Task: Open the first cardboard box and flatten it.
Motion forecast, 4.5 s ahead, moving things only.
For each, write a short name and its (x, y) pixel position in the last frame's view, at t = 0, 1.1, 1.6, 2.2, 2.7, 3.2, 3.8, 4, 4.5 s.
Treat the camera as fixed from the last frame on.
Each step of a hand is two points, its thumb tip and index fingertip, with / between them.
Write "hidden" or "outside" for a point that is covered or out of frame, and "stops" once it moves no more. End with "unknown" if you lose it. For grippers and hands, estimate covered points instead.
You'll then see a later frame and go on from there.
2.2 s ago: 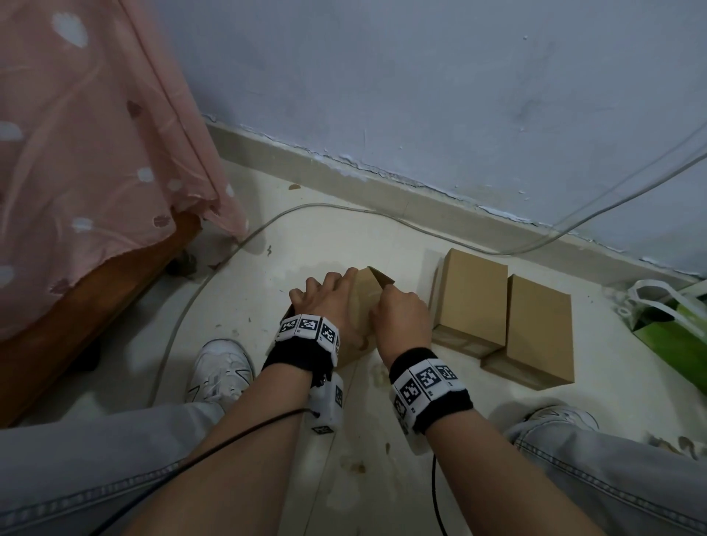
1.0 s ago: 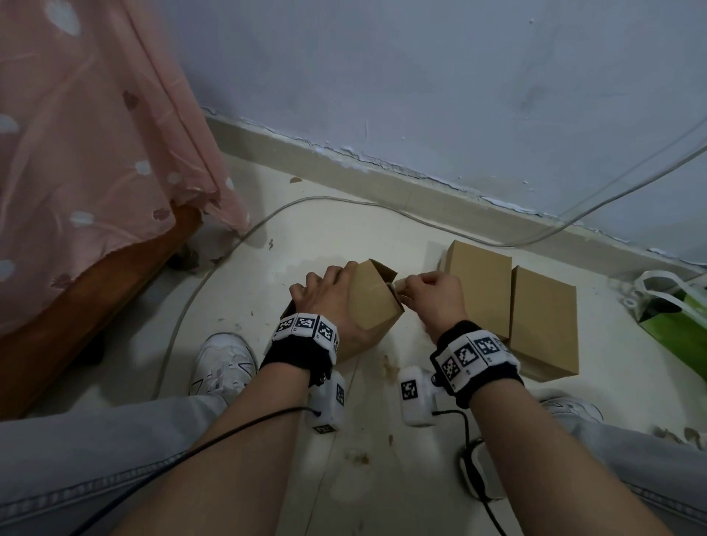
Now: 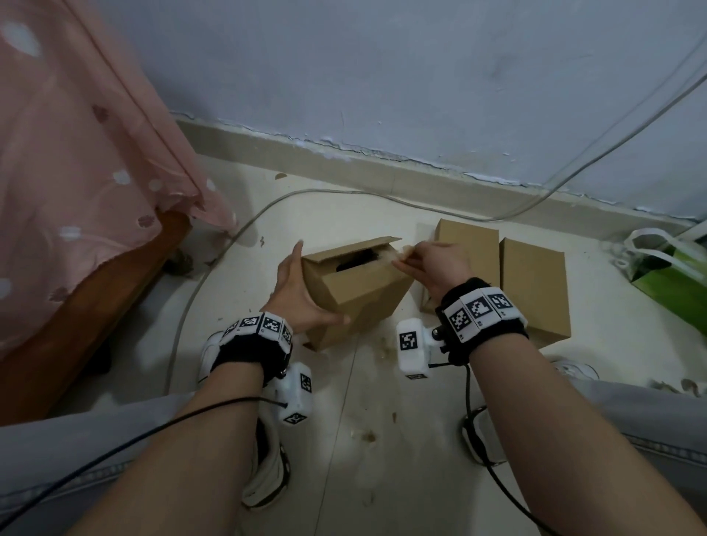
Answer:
brown cardboard box: (353, 290) (337, 307) (346, 312) (346, 310) (334, 296) (338, 283) (343, 290) (358, 302) (347, 305)
strip of clear tape: (398, 256) (429, 240) hidden hidden (429, 261) (402, 302) (398, 281) (392, 308) (388, 297)
left hand: (348, 319)/(297, 238) (301, 341)/(302, 276) (327, 352)/(319, 288) (333, 353)/(319, 288) (318, 338)/(291, 277) (334, 320)/(296, 268) (338, 306)/(306, 256) (351, 283)/(340, 256) (375, 339)/(356, 271)
right hand: (415, 254)/(418, 245) (460, 241)/(444, 225) (366, 300)/(392, 300) (395, 279)/(401, 283) (456, 268)/(435, 259) (407, 299)/(401, 315) (406, 268)/(400, 305) (393, 303)/(395, 307) (389, 299)/(387, 300)

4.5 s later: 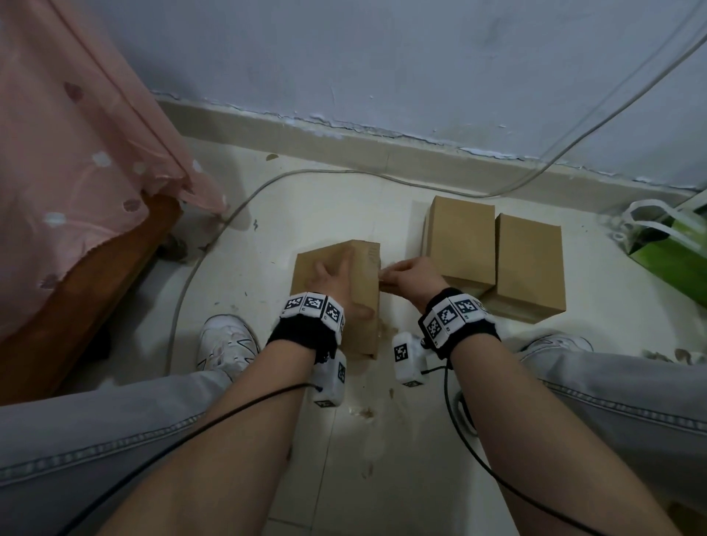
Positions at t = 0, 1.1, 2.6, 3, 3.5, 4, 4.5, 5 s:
brown cardboard box: (340, 285) (317, 276) (351, 275) (357, 253) (346, 244) (354, 246) (361, 234) (360, 257)
strip of clear tape: (382, 276) (384, 325) hidden hidden hidden hidden hidden hidden
left hand: (369, 318)/(349, 251) (307, 285)/(294, 238) (322, 271)/(315, 271) (325, 237)/(329, 248) (322, 252)/(246, 222) (296, 258)/(300, 260) (331, 287)/(302, 216) (334, 272)/(308, 237)
right hand: (383, 278)/(381, 279) (392, 323)/(397, 316) (375, 271)/(383, 251) (401, 259)/(418, 224) (408, 238)/(407, 238) (415, 247)/(414, 251) (437, 228)/(424, 240) (434, 219)/(426, 249)

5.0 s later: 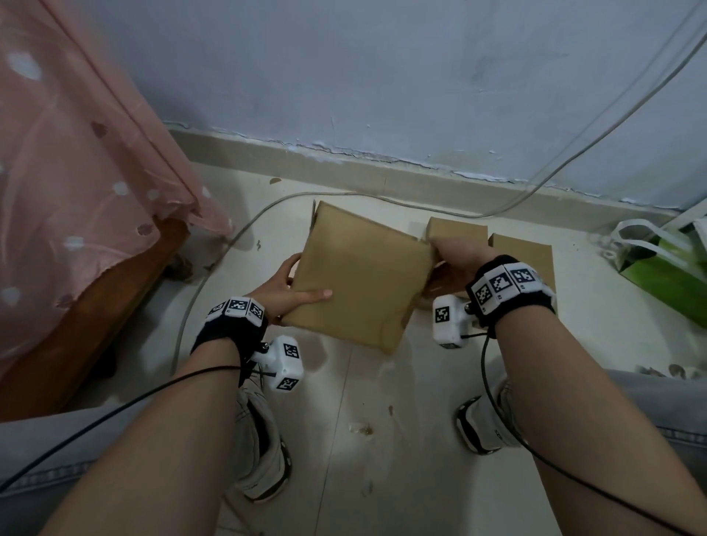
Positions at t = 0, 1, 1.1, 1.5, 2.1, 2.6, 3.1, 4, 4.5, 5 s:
brown cardboard box: (359, 276) (352, 272) (356, 274) (343, 281) (349, 281) (348, 282) (349, 275) (342, 242) (327, 255) (344, 250)
left hand: (334, 291)/(310, 258) (338, 262)/(317, 289) (341, 270)/(317, 277) (320, 273)/(285, 269) (320, 269)/(298, 270) (314, 268)/(303, 277) (297, 242)/(295, 254) (322, 241)/(309, 237) (314, 258)/(299, 259) (308, 303)/(336, 268)
right hand: (428, 241)/(421, 268) (383, 268)/(387, 241) (378, 257)/(390, 248) (367, 242)/(390, 272) (381, 273)/(391, 272) (375, 269)/(391, 261) (410, 264)/(400, 264) (383, 220)/(380, 226) (369, 246)/(372, 270) (377, 275)/(376, 271)

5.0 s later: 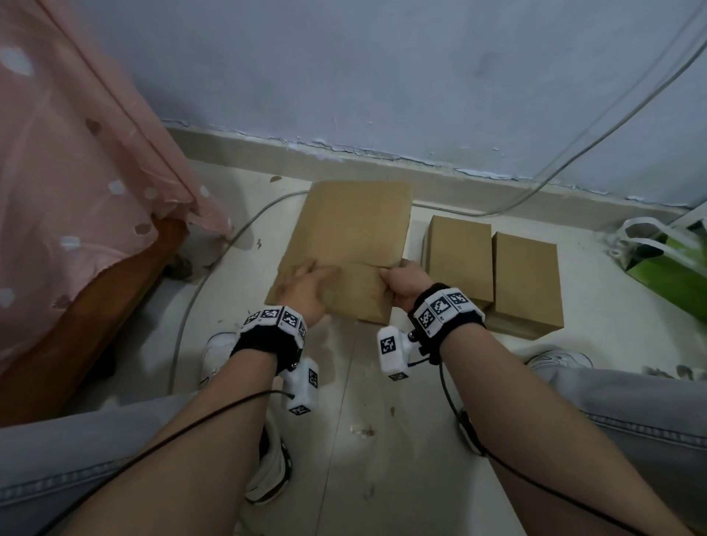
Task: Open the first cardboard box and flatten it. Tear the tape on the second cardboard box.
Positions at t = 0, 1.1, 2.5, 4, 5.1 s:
brown cardboard box: (345, 249) (341, 270) (321, 248) stops
brown cardboard box: (460, 257) (460, 257) (460, 257) (406, 274) (328, 355)
strip of clear tape: hidden hidden hidden (402, 243) (331, 339)
left hand: (309, 303)/(337, 267) (282, 281)/(270, 256) (300, 284)/(279, 286) (367, 211)/(389, 270) (321, 350)/(310, 333)
right hand: (378, 275)/(378, 271) (405, 268)/(420, 277) (399, 264)/(396, 266) (434, 258)/(419, 276) (346, 323)/(351, 333)

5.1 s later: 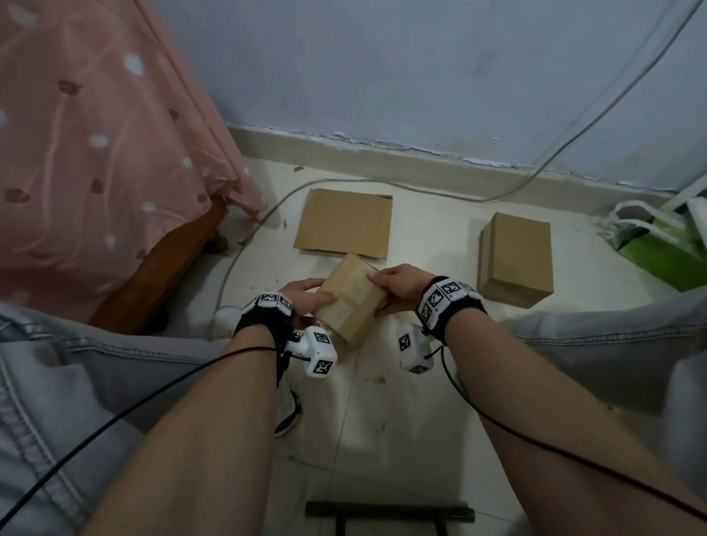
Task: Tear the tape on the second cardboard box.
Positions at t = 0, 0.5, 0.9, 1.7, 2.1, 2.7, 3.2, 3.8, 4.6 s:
strip of clear tape: (351, 290) (343, 282) (343, 284) (348, 281) (347, 278) (348, 278) (349, 276) (350, 266) (378, 253)
left hand: (343, 296)/(333, 287) (330, 273)/(324, 274) stops
right hand: (364, 275)/(367, 286) (364, 269)/(364, 253) (348, 290)/(358, 270) (359, 287)/(358, 284) (367, 273)/(360, 261) (347, 284)/(357, 276) (361, 283)/(359, 283) (349, 261)/(354, 257) (388, 249)/(389, 242)

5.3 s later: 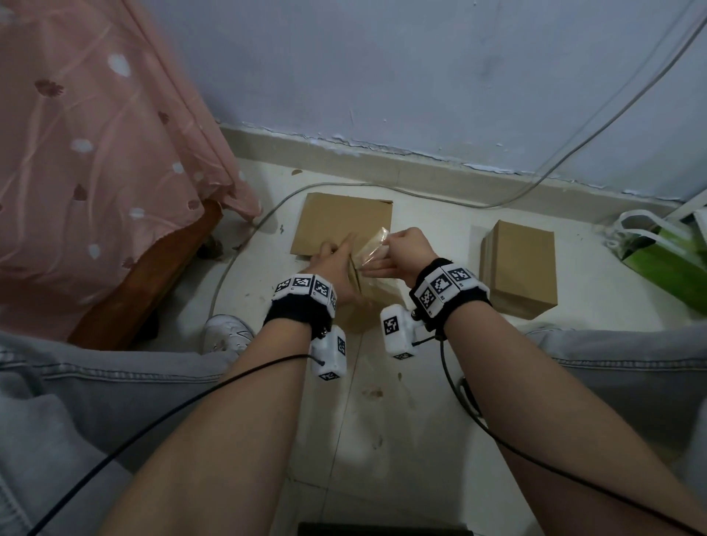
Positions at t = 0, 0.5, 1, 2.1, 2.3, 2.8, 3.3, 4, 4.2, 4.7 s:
brown cardboard box: (362, 294) (354, 293) (346, 298) (343, 308) (349, 306) (354, 306) stops
strip of clear tape: (371, 246) (398, 250) (402, 255) (369, 256) (369, 255) (370, 274) (375, 240) (393, 255) (385, 263) (371, 260)
left hand: (373, 305)/(353, 234) (338, 316)/(312, 268) (321, 335)/(302, 286) (321, 346)/(308, 287) (333, 327)/(327, 276) (335, 322)/(340, 280) (338, 324)/(340, 278) stops
right hand: (389, 246)/(382, 241) (414, 245)/(407, 246) (433, 241)/(422, 234) (395, 247)/(376, 241) (381, 249)/(377, 250) (385, 269)/(376, 277) (395, 202)/(379, 217) (393, 266)/(409, 244) (389, 266)/(394, 255) (359, 263)/(352, 272)

